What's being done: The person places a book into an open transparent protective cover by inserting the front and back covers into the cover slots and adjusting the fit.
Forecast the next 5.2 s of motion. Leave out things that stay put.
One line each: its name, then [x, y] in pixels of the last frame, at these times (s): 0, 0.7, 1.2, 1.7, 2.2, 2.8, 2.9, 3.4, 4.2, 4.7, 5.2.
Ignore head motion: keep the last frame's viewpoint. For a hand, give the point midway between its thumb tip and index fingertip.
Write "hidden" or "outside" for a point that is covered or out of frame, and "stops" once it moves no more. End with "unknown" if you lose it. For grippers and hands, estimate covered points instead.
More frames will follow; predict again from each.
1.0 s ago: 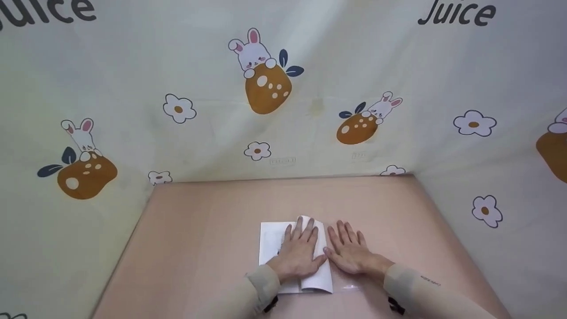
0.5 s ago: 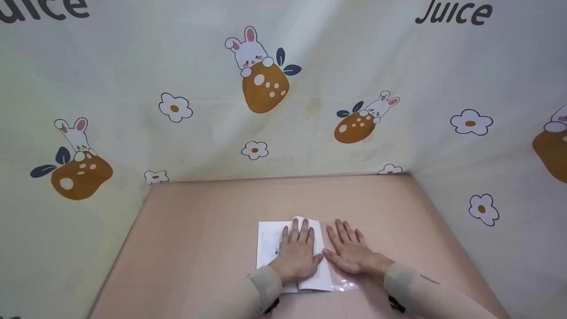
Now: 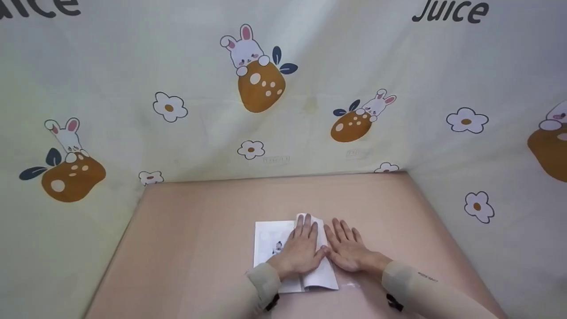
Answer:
paperback book: [295, 255] [302, 255] [305, 255] [306, 256] [305, 254] [305, 253] [305, 253] [301, 251] [292, 254] [281, 258] [281, 256]
transparent book cover: [342, 265] [337, 262] [335, 261] [334, 260] [336, 257] [339, 252] [339, 252] [333, 247] [313, 248] [293, 256] [283, 256]
left hand: [318, 238] [323, 246] [317, 250] [320, 252] [314, 243] [312, 239] [313, 238] [326, 232] [315, 235] [287, 235] [267, 242]
right hand: [322, 239] [322, 236] [322, 236] [327, 237] [343, 231] [340, 224] [339, 223] [330, 222] [319, 215] [322, 222] [326, 226]

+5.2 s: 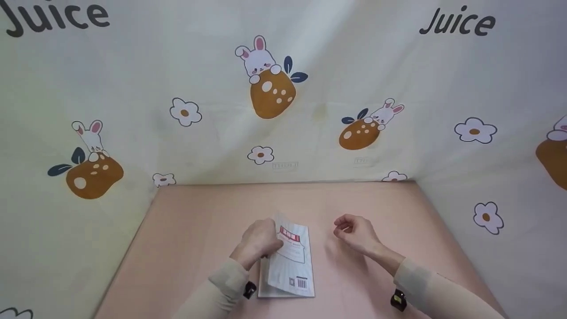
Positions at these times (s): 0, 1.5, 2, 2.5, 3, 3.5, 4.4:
paperback book: [287, 260] [287, 261] [287, 260] [280, 257] [280, 246] [277, 228] [300, 215]
transparent book cover: [289, 260] [287, 261] [287, 260] [280, 257] [280, 246] [277, 228] [300, 215]
left hand: [273, 245] [305, 254] [305, 254] [298, 248] [287, 239] [280, 219] [291, 206]
right hand: [332, 231] [334, 240] [328, 239] [325, 239] [323, 241] [313, 241] [306, 223]

